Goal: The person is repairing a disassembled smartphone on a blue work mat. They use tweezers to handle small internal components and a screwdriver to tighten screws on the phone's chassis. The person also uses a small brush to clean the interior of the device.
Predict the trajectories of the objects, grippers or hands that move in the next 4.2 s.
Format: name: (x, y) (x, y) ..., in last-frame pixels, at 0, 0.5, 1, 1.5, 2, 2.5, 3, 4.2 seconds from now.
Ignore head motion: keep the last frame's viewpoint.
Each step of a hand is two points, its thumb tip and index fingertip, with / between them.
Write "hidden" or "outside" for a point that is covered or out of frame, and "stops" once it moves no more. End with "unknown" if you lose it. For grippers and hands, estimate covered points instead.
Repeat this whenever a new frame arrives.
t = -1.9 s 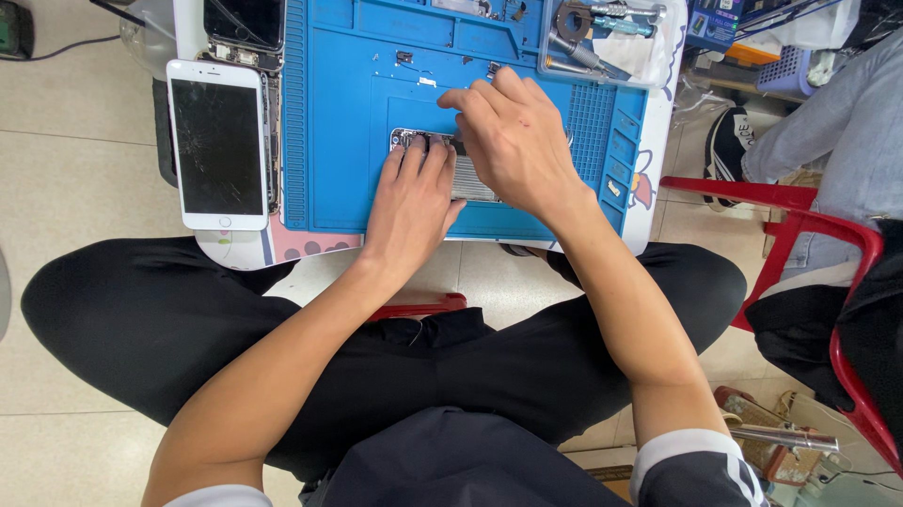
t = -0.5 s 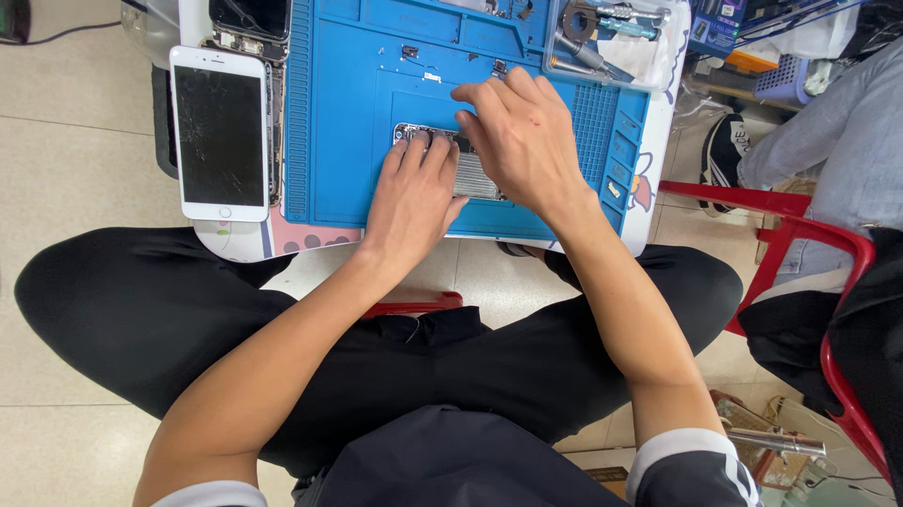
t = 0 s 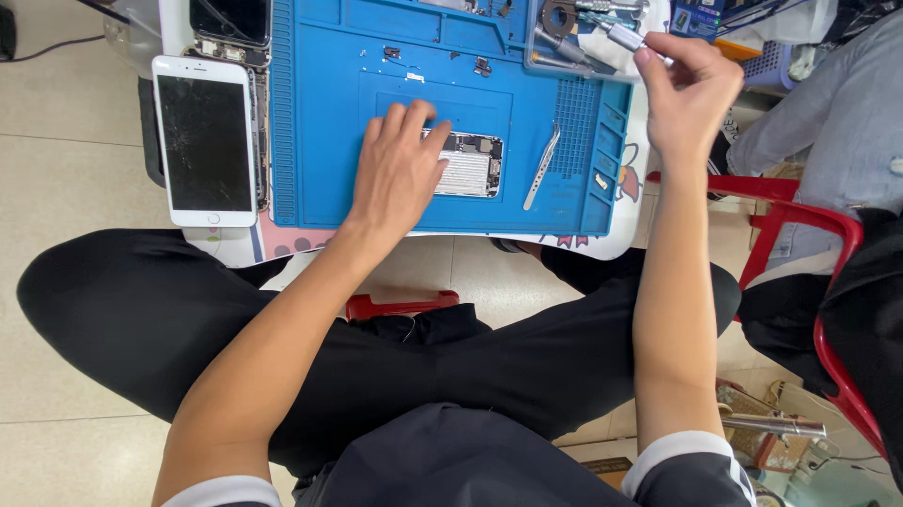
curved metal tweezers: (542, 168) (542, 168) (540, 165) (589, 155) (581, 160) (556, 161) (547, 163) (561, 163)
silver precision screwdriver: (631, 41) (599, 55) stops
left hand: (442, 162)/(445, 125) (423, 141)/(442, 128) (459, 163)/(460, 150) (461, 176)/(462, 153) (457, 178)/(454, 145) (423, 143)/(438, 136) (420, 142)/(437, 140) (474, 155)/(478, 160)
right hand: (643, 49)/(645, 37) (619, 64)/(608, 51) (561, 171)/(537, 159) (584, 155)/(583, 148) (557, 147)/(559, 159) (533, 152)/(530, 154) (528, 158)/(524, 155) (525, 157)/(527, 147)

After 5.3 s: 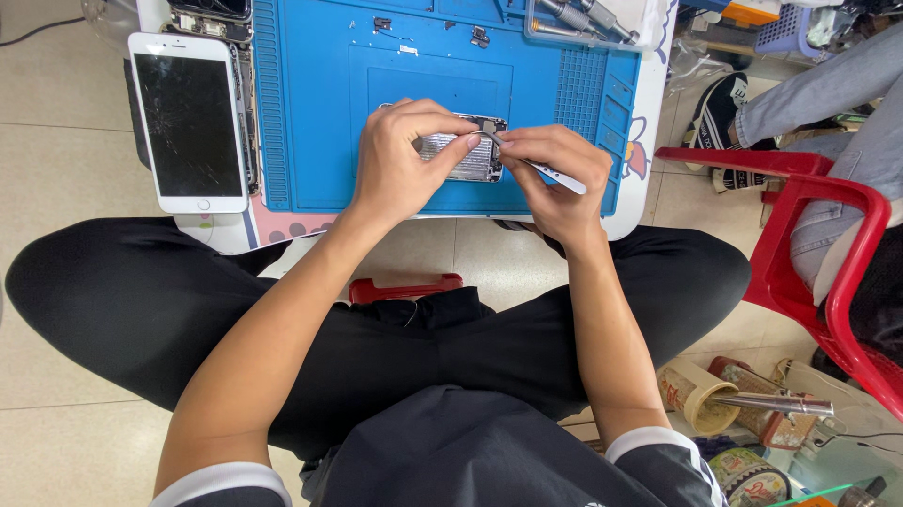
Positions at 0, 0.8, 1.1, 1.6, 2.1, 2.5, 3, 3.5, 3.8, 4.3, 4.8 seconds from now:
curved metal tweezers: (536, 163) (512, 126) (510, 126) (509, 128) (540, 137) (522, 140) (524, 135) (524, 135) (524, 135) hidden hidden
silver precision screwdriver: (602, 17) (602, 17) (602, 17) (602, 17) (602, 17) (602, 17) (596, 12) outside (572, 87) (512, 100) (504, 103)
left hand: (468, 133)/(480, 132) (445, 144)/(449, 126) (445, 143)/(453, 121) (445, 143)/(456, 129) (443, 143)/(459, 125) (448, 148)/(459, 126) (448, 154)/(458, 121) (439, 129)/(444, 111) stops
right hand: (499, 146)/(496, 151) (491, 122)/(486, 115) (489, 123)/(485, 116) (491, 126)/(489, 117) (549, 123)/(540, 111) (548, 127)/(531, 124) (595, 12)/outside (630, 5)/outside (544, 92)/(554, 74) (498, 106)/(496, 99) (488, 110)/(487, 100)

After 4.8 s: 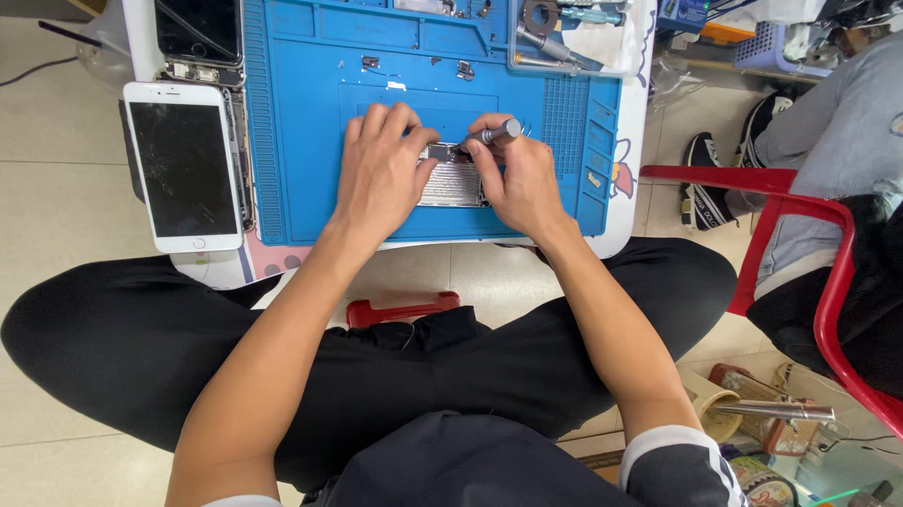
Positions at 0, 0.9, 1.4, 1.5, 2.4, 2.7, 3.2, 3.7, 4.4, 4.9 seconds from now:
silver precision screwdriver: (491, 135) (484, 140) (472, 129) (468, 136) (452, 139) (456, 137) (467, 132) (458, 139) (460, 139) (626, 36)
left hand: (429, 163)/(431, 145) (435, 161)/(431, 135) (435, 160)/(429, 136) (434, 161)/(429, 139) (435, 162)/(433, 136) (433, 162)/(433, 135) (418, 162)/(416, 129) (420, 162)/(417, 136) (439, 161)/(433, 140) (440, 157)/(440, 138)
right hand: (476, 142)/(475, 132) (468, 147)/(466, 138) (450, 136)/(464, 104) (446, 130)/(453, 106) (464, 118)/(447, 117) (468, 120)/(453, 114) (449, 129)/(457, 115) (467, 120)/(452, 117) (463, 114)/(458, 108) (659, 28)/(641, 25)

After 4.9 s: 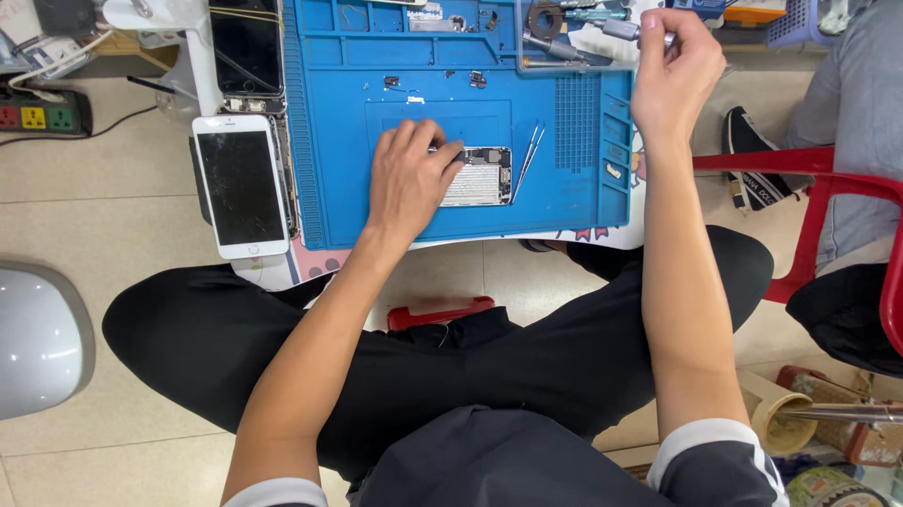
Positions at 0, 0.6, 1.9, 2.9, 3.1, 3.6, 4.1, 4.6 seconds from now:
opened smartphone chassis: (454, 176) (456, 176) (448, 181) (448, 181) (448, 184) (448, 187) (451, 160) (462, 109)
silver precision screwdriver: (625, 30) (591, 41) stops
left hand: (460, 160)/(458, 143) (445, 161)/(463, 153) (419, 172)/(406, 133) (390, 175)/(389, 182) (393, 174)/(391, 185) (382, 171)/(385, 179) (426, 171)/(435, 160) (453, 155)/(447, 128)
right hand: (656, 19)/(640, 18) (620, 30)/(603, 29) (467, 172)/(470, 151) (461, 179)/(476, 159) (461, 185)/(478, 166) (443, 232)/(477, 169) (481, 143)/(454, 134) (478, 147)/(483, 145)

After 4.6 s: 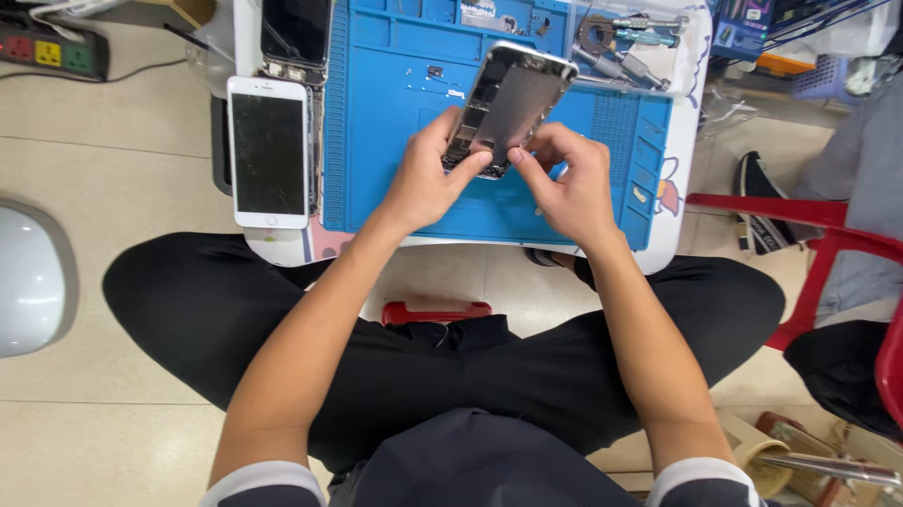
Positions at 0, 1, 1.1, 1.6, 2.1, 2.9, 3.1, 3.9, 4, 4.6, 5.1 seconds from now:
opened smartphone chassis: (505, 110) (484, 125) (480, 131) (469, 139) (461, 138) (466, 142) (467, 141) (334, 95) (348, 95) stops
curved metal tweezers: (549, 194) (558, 179) (556, 180) (579, 141) (536, 159) (495, 168) (498, 166) (428, 118) (416, 118) (417, 109) (421, 111)
left hand: (489, 154)/(488, 126) (476, 156)/(478, 137) (486, 145)/(489, 128) (479, 133)/(503, 120) (469, 134)/(491, 115) (468, 138)/(491, 121) (470, 135)/(488, 118) (337, 87)/(346, 66) (349, 89)/(357, 63) (370, 85)/(363, 54) (344, 59)/(365, 52)
right hand: (515, 150)/(519, 149) (579, 180)/(570, 165) (576, 180)/(570, 172) (573, 154)/(573, 149) (524, 163)/(527, 160) (487, 170)/(486, 166) (486, 170)/(490, 164) (452, 113)/(448, 103) (441, 108)/(439, 99) stops

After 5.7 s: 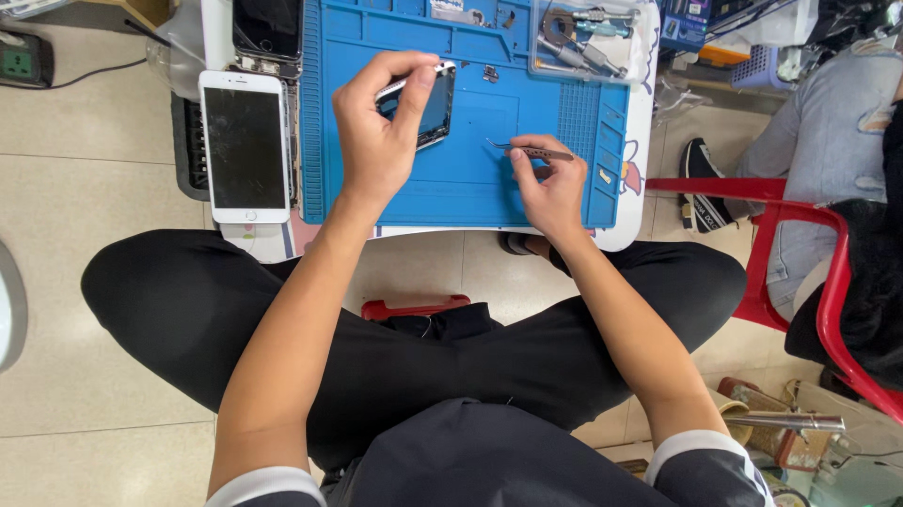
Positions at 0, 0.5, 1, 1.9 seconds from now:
opened smartphone chassis: (419, 106) (466, 108) (461, 119) (462, 124)
curved metal tweezers: (533, 151) (535, 150) (561, 157) (536, 149)
left hand: (425, 69)/(437, 61) (482, 80)/(495, 79) (467, 160)/(478, 147) (468, 148)/(470, 152)
right hand: (517, 148)/(510, 143) (520, 148)/(513, 145) (537, 160)/(533, 157) (515, 151)/(511, 149)

